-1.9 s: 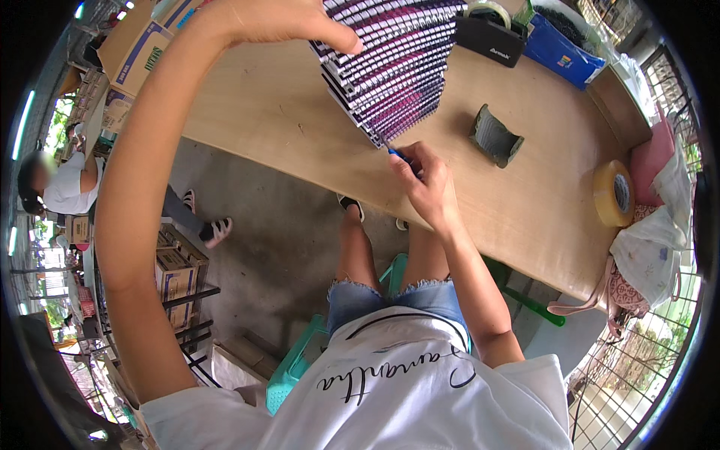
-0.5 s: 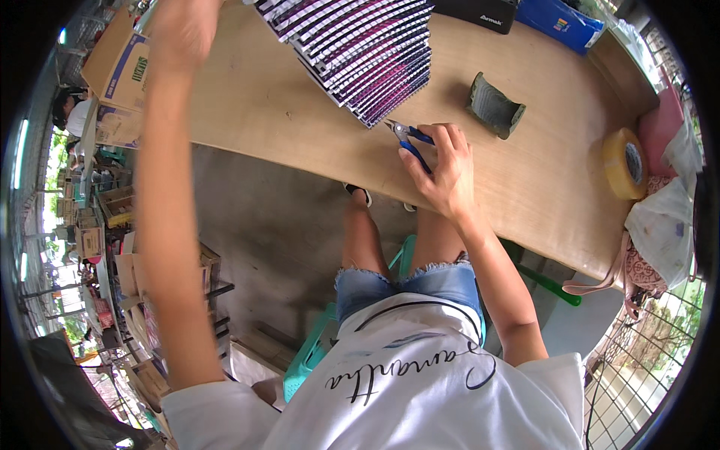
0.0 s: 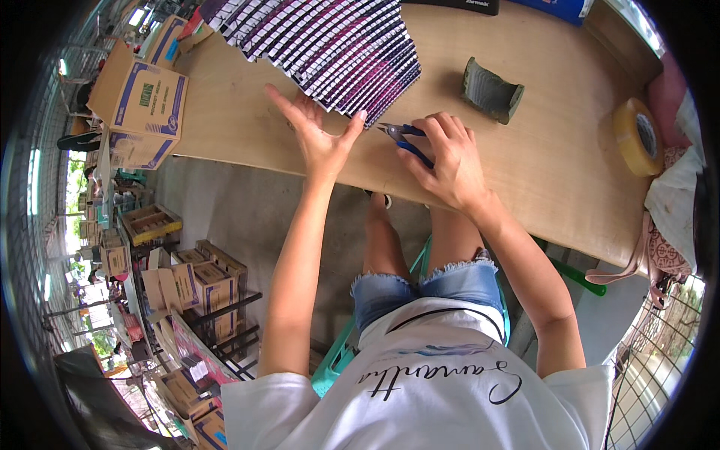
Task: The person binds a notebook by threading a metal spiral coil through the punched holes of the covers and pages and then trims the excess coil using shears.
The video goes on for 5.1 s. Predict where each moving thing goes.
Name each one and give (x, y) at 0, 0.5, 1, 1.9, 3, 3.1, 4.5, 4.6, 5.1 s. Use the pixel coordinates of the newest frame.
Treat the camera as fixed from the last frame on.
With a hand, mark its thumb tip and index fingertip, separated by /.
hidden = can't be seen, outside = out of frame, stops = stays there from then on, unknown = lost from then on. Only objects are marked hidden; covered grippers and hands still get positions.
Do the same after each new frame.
blue-handled wire cutters: (404, 137) (387, 132) (393, 132) (387, 137) (389, 137) (386, 136) (387, 136) (386, 137) (391, 129)
left hand: (363, 114)/(270, 85) (335, 127)/(276, 93) (345, 127)/(283, 89) (347, 128)/(288, 87) (336, 120)/(281, 93) (338, 119)/(280, 93) (348, 124)/(286, 89) stops
right hand: (408, 153)/(418, 129) (391, 144)/(398, 118) (395, 142)/(406, 122) (392, 149)/(402, 128) (398, 149)/(409, 128) (394, 147)/(404, 131) (395, 149)/(402, 125) (395, 148)/(403, 127) (395, 136)/(408, 126)

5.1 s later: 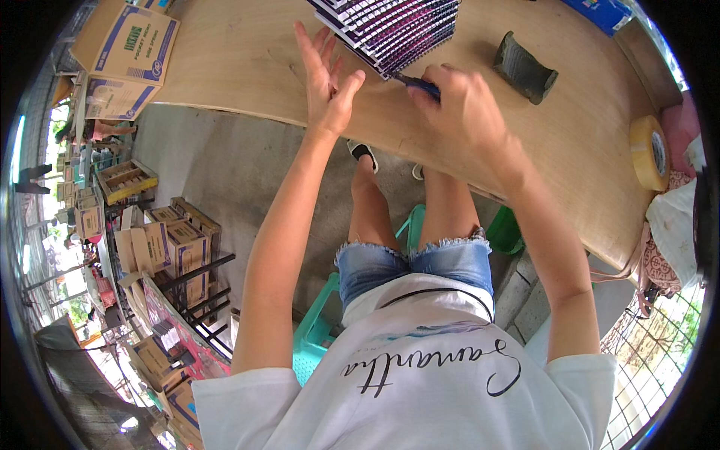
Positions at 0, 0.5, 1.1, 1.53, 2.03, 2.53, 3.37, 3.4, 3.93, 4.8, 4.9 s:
stack of purple spiral notebooks: (391, 25) (391, 25) (391, 25) (391, 25) outside outside outside outside outside (409, 14) (409, 14)
blue-handled wire cutters: (416, 83) (413, 88) (405, 91) (404, 91) (482, 109) (516, 115) stops
left hand: (362, 73)/(295, 26) (362, 72)/(298, 24) (358, 70)/(299, 25) (354, 71)/(293, 27) (300, 31)/(321, 20) (323, 59)/(374, 54) (303, 33)/(351, 37) (306, 36)/(356, 38) outside (201, 83)/(224, 52) (297, 95)/(290, 75)
right hand: (416, 92)/(431, 85) (417, 101)/(432, 88) (410, 106)/(427, 89) (411, 105)/(426, 92) (475, 118)/(490, 94) outside/(406, 5) outside outside unknown

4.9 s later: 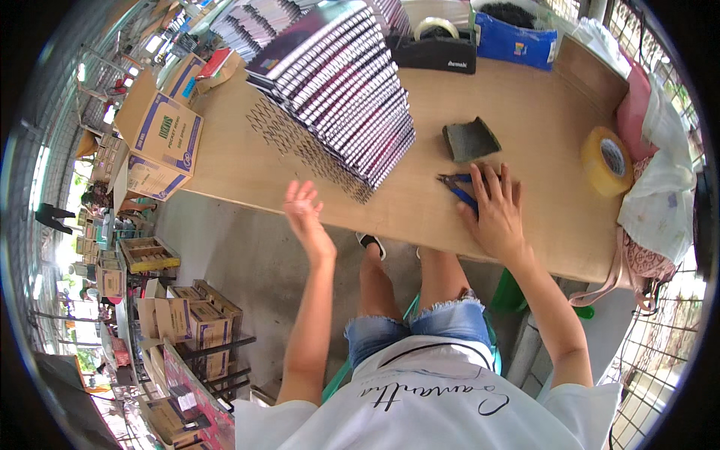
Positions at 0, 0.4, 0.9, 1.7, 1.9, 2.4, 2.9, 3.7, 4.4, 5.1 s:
blue-handled wire cutters: (458, 186) (399, 197) (389, 189) (392, 190) (389, 188) stops
left hand: (298, 199)/(294, 183) (366, 191)/(354, 188) (365, 193)/(356, 188) (365, 194)/(355, 189) (366, 194)/(358, 190) (362, 197)/(353, 190) (356, 196)/(349, 185) (356, 194)/(350, 183) (350, 193)/(347, 185) (348, 191)/(343, 179)
right hand: (468, 202)/(479, 170) (398, 210)/(411, 188) (394, 201)/(405, 181) (396, 198)/(410, 179) (391, 198)/(406, 180) (387, 195)/(404, 177) (387, 196)/(405, 180) (389, 199)/(405, 186) (386, 197)/(404, 179) (384, 194)/(403, 183)

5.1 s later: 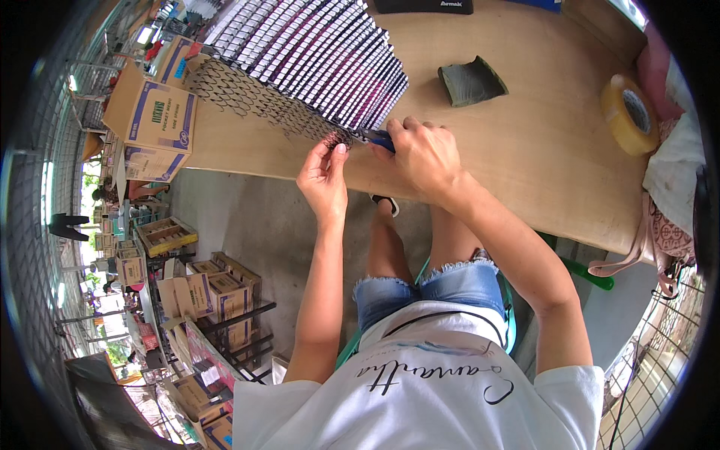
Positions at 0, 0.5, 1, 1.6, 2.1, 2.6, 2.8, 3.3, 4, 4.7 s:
blue-handled wire cutters: (379, 138) (368, 135) (367, 132) (370, 126) (362, 129) (360, 125) (358, 114) (350, 114) (341, 111) (338, 105)
bunch of black coil offcuts: (336, 142) (336, 139) (332, 137) (326, 135) (319, 134) (315, 133) (312, 129) (305, 126) (300, 122) (293, 119)
left hand: (339, 146)/(334, 135) (337, 145)/(330, 133) (334, 141)/(328, 130) (329, 135)/(324, 126) (323, 136)/(316, 126) (316, 135)/(313, 125) (313, 132)/(310, 122) (306, 127)/(302, 118) (300, 124)/(290, 112) (292, 118)/(283, 111)
right hand: (378, 147)/(400, 134) (370, 153)/(390, 134) (366, 149)/(389, 135) (369, 142)/(393, 127) (357, 145)/(383, 131) (355, 143)/(382, 128) (356, 127)/(384, 109) (349, 127)/(380, 106) (334, 127)/(368, 110) (335, 121)/(367, 99)

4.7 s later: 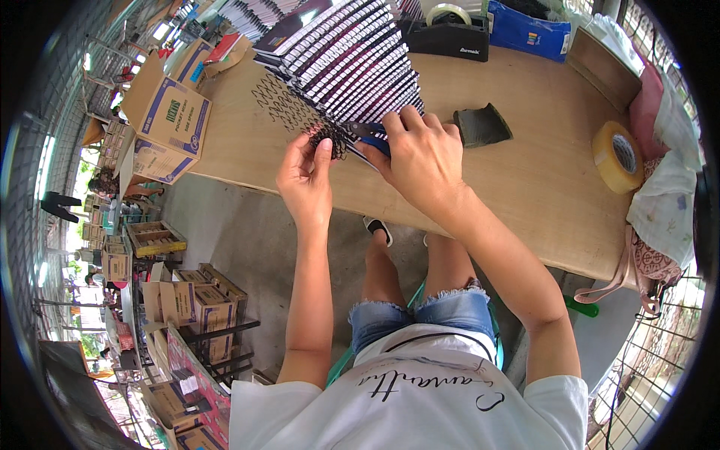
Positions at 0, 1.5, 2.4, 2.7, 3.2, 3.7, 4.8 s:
blue-handled wire cutters: (370, 135) (569, 116) (388, 132) (374, 124) (377, 124) (370, 123) (371, 118)
bunch of black coil offcuts: (325, 141) (519, 59) hidden hidden hidden hidden hidden
left hand: (325, 140)/(317, 131) (508, 50)/(507, 43) (326, 130)/(308, 117) (328, 125)/(319, 119) (326, 127)/(319, 122) (323, 128)/(317, 121) (313, 121)/(307, 111)
right hand: (366, 149)/(396, 133) (588, 107)/(562, 102) (386, 149)/(407, 114) (372, 140)/(397, 106) (373, 141)/(397, 118) (367, 137)/(395, 108) (365, 137)/(393, 111)

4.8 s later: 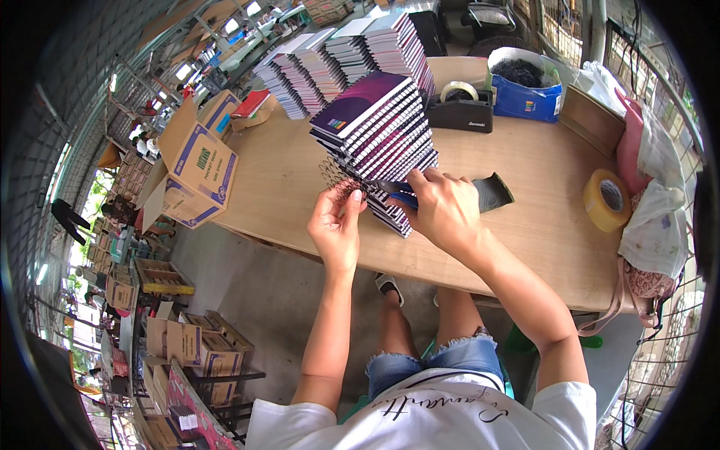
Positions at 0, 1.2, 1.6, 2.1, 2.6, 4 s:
blue-handled wire cutters: (401, 191) (388, 182) (394, 181) (385, 176) (396, 169) (393, 154)
bunch of black coil offcuts: (349, 191) (330, 190) (333, 188) (334, 189) (332, 188) (336, 169)
left hand: (354, 191)/(349, 182) (345, 179)/(336, 169) (346, 175)/(337, 174) (348, 175)/(338, 175) (346, 174)/(330, 158) (341, 167)/(335, 156)
right hand: (396, 207)/(418, 185) (384, 198)/(411, 174) (391, 193)/(416, 167) (383, 190)/(407, 167) (388, 185)/(419, 159) (385, 169)/(419, 149)

